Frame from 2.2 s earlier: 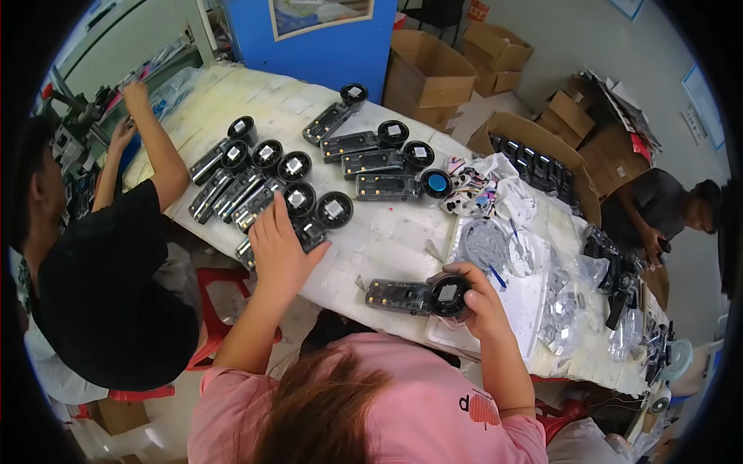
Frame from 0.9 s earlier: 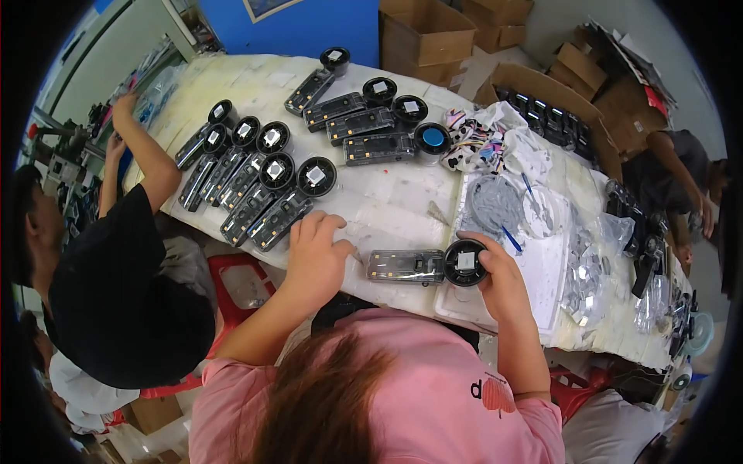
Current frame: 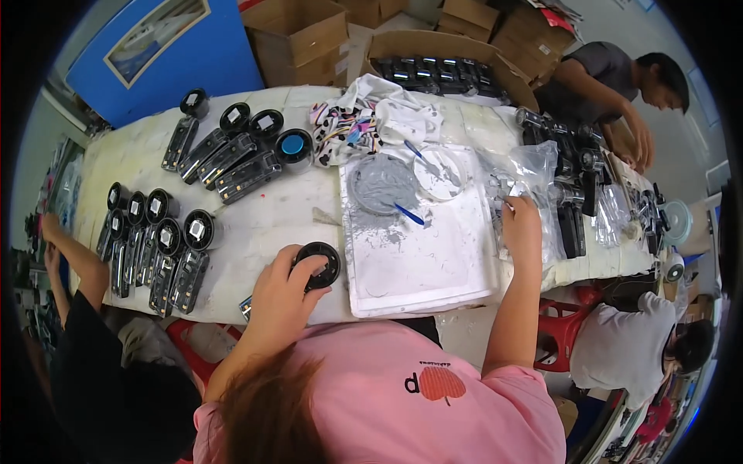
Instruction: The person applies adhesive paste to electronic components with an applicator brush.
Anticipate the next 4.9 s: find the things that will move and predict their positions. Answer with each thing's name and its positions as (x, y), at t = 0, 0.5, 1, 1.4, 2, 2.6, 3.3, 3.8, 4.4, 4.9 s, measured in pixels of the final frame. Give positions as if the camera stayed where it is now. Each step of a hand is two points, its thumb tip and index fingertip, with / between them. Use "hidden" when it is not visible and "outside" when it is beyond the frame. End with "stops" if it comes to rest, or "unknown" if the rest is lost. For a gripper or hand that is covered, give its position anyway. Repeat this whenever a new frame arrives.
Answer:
black handheld fan: (295, 281) (299, 281) (294, 277) (294, 277) (294, 277) (294, 277) (294, 277) (294, 277) (301, 274) (275, 276)
blue-handled paste applicator: (406, 212) (406, 212) (406, 212) (406, 212) (406, 212) (418, 216) (332, 275) (401, 236) (348, 260) (398, 238)
small square metal block: hidden (511, 203) (311, 270) (312, 270) (311, 269) (311, 264) (315, 263) (320, 258) (325, 251) (295, 249)
left hand: (323, 292)/(317, 262) (324, 286)/(310, 266) (315, 285)/(307, 280) (316, 284)/(308, 278) (312, 282)/(311, 259) (309, 278)/(309, 266) (311, 276)/(281, 277) (327, 260)/(327, 252) (314, 293)/(301, 270) (288, 289)/(266, 280)
right hand: (504, 205)/(506, 202) (502, 208)/(507, 205) (341, 261)/(333, 257) (331, 265)/(325, 261) (405, 225)/(407, 200) (431, 222)/(427, 215) (361, 288)/(350, 277) (414, 248)/(411, 236) (377, 273)/(368, 261) (421, 253)/(415, 242)

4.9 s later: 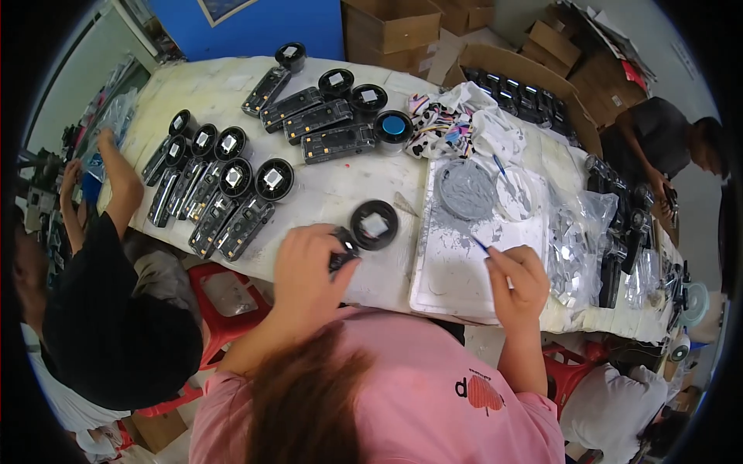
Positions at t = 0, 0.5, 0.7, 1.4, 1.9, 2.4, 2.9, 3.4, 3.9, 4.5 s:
black handheld fan: (346, 246) (278, 222) (286, 220) stops
black handheld fan: hidden (615, 271) (615, 271) (591, 269) (428, 258) (362, 227) (364, 233) stops
blue-handled paste applicator: (479, 244) (484, 220) (489, 223) (489, 223) (489, 223) (489, 223) (489, 223) (489, 223) (487, 219) (488, 216)
small square metal block: (374, 225) (296, 198) (300, 198) (307, 199) stops
small square metal block: hidden hidden hidden hidden hidden hidden (505, 229) (383, 227) (379, 227) (376, 225)
left hand: (350, 263)/(335, 248) (283, 230)/(265, 209) (287, 227)/(274, 207) (374, 252)/(380, 228) (407, 242)/(396, 195) (379, 247)/(381, 214) (377, 242)/(379, 225) (377, 241)/(376, 232) stops
right hand: (490, 264)/(491, 252) (480, 233)/(485, 218) (571, 239)/(584, 226) (602, 271)/(587, 247) (485, 265)/(491, 221) (560, 244)/(563, 241) (506, 237)/(510, 224) (406, 224)/(405, 219) (456, 238)/(464, 216) (498, 229)/(500, 228)

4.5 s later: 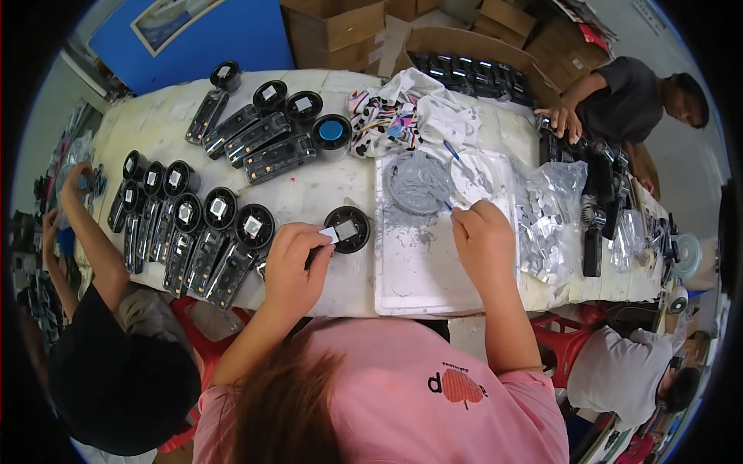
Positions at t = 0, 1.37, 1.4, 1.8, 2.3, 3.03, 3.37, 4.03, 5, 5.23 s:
black handheld fan: (240, 253) (240, 253) (240, 253) (240, 253) (240, 253) (240, 253) (240, 253) (237, 248) (178, 210) (162, 201)
black handheld fan: (317, 247) (317, 247) (317, 247) (317, 247) (317, 247) (319, 249) (275, 274) (270, 264) (203, 231) (183, 219)
black handheld fan: (210, 239) (210, 239) (210, 239) (210, 239) (210, 239) (210, 239) (210, 239) (203, 236) (157, 202) (144, 194)
black handheld fan: (181, 241) (181, 241) (181, 241) (181, 241) (181, 241) (181, 241) (181, 241) (181, 241) (138, 215) (130, 204)
blue-handled paste applicator: (447, 205) (389, 242) (396, 240) (454, 213) (437, 222) (391, 236) (418, 229) (412, 230) (481, 200) (472, 200)
small square metal block: (253, 226) (253, 226) (253, 226) (253, 226) (253, 226) (253, 226) (253, 226) (249, 218) (189, 185) (173, 178)
small square metal block: (329, 235) (342, 232) (343, 231) hidden hidden (350, 233) (297, 249) (293, 239) (215, 207) (194, 194)
left hand: (328, 250)/(325, 242) (334, 248)/(320, 231) (336, 246)/(323, 229) (350, 244)/(354, 230) (352, 264)/(355, 228) (331, 267)/(318, 247) (291, 281)/(265, 262) (288, 274)/(228, 231) (217, 241)/(168, 202) (194, 228)/(152, 194)
right hand: (458, 218)/(460, 216) (399, 262)/(401, 251) (405, 258)/(407, 247) (456, 227)/(459, 216) (451, 235)/(449, 225) (408, 256)/(404, 247) (427, 247)/(426, 234) (423, 245)/(422, 233) (488, 218)/(490, 205) (481, 221)/(482, 209)

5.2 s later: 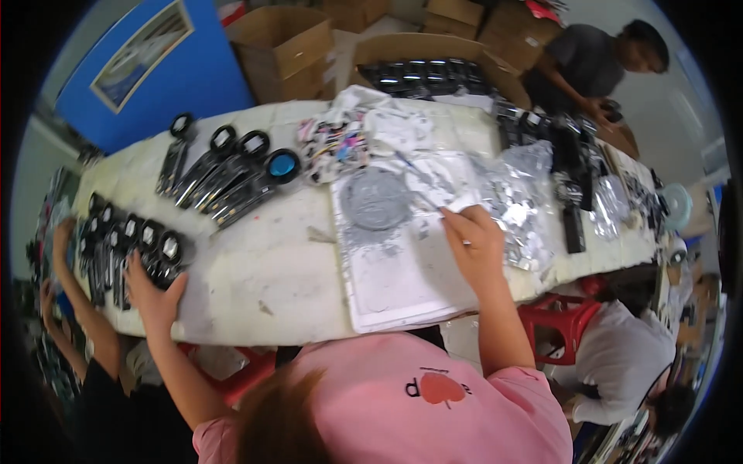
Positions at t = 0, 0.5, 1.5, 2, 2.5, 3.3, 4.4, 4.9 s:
black handheld fan: (572, 217) (574, 207) (298, 272) (296, 285) (287, 290) stops
blue-handled paste applicator: (433, 204) (415, 227) (415, 227) (415, 227) (416, 224) (417, 220) (401, 246) (334, 287)
left hand: (178, 278)/(134, 251) (137, 280)/(117, 267) (300, 284)/(267, 252) (301, 293)/(295, 275) (306, 289)/(298, 278) (306, 292)/(305, 277) (301, 297)/(298, 279) (304, 292)/(283, 286)
right hand: (445, 224)/(444, 212) (568, 193)/(582, 188) (479, 211)/(479, 202) (494, 200)/(494, 198) (355, 263)/(353, 253) (411, 236)/(417, 222) (409, 255)/(410, 249) (351, 305)/(342, 294)

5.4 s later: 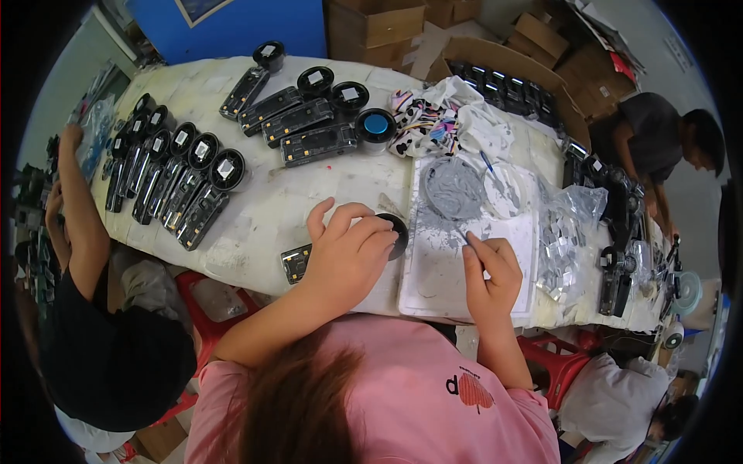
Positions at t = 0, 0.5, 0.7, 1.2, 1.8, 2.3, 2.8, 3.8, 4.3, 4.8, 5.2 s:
black handheld fan: (346, 251) (346, 251) (346, 251) (348, 250) (349, 249) (348, 250) (319, 249) stops
blue-handled paste applicator: (466, 238) (461, 235) (476, 218) (475, 221) (407, 249) (452, 215) (456, 225) (457, 229) (388, 245) (369, 240) (391, 249)
small square metal block: hidden hidden hidden (384, 238) (384, 238) (384, 238) (350, 229) stops
left hand: (382, 251)/(391, 238) (378, 264)/(386, 242) (378, 270)/(385, 239) (373, 268)/(381, 235) (379, 268)/(371, 220) (376, 267)/(370, 216) (347, 257)/(331, 207) (346, 255)/(330, 209) (351, 256)/(335, 212) (349, 256)/(335, 212) (347, 255)/(331, 207)
right hand: (466, 251)/(468, 237) (471, 246)/(471, 237) (484, 232)/(484, 224) (488, 232)/(488, 227) (428, 268)/(424, 255) (462, 236)/(462, 221) (461, 242)/(463, 222) (465, 250)/(465, 243) (414, 269)/(406, 252) (393, 266)/(381, 249) (421, 274)/(410, 258)

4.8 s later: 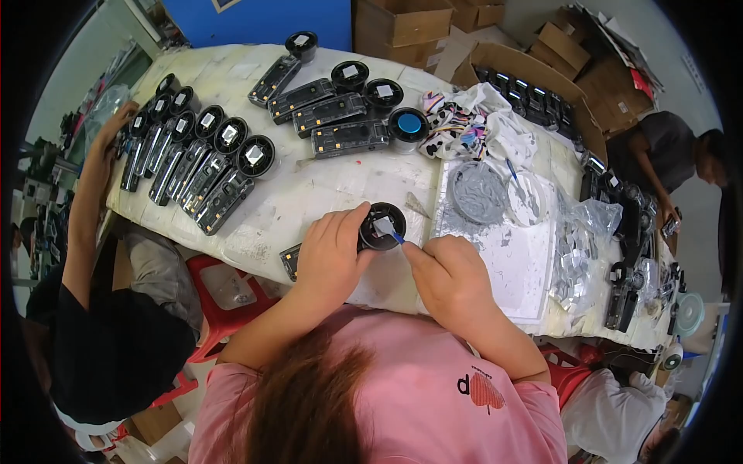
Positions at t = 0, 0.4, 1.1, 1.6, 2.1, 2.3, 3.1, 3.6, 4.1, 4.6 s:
black handheld fan: (347, 242) (345, 243) (254, 208) (255, 210) (266, 211) stops
black handheld fan: hidden hidden (602, 181) (587, 174) (511, 192) (436, 236) (375, 247) stops
blue-handled paste applicator: (397, 238) (419, 248) (504, 231) (504, 231) (504, 231) (504, 231) (504, 231) (504, 231) (502, 228) (490, 236)
small square metal block: (382, 226) (379, 225) (269, 180) (270, 182) (284, 179) stops
small square metal block: hidden hidden hidden hidden hidden hidden (561, 228) (391, 245) stops
left hand: (372, 252)/(364, 207) (370, 251)/(360, 202) (275, 200)/(241, 164) (281, 198)/(238, 160) (414, 247)/(399, 155) (404, 204)/(407, 170) (387, 260)/(391, 232) (388, 258)/(387, 240) (387, 256)/(387, 240) (381, 256)/(384, 242)
right hand: (419, 265)/(409, 247) (446, 275)/(438, 258) (578, 205)/(582, 198) (576, 187)/(586, 186) (529, 247)/(523, 234) (453, 288)/(468, 277) (554, 231)/(557, 226) (417, 245)/(410, 234) (494, 237)/(505, 218) (495, 251)/(497, 248)

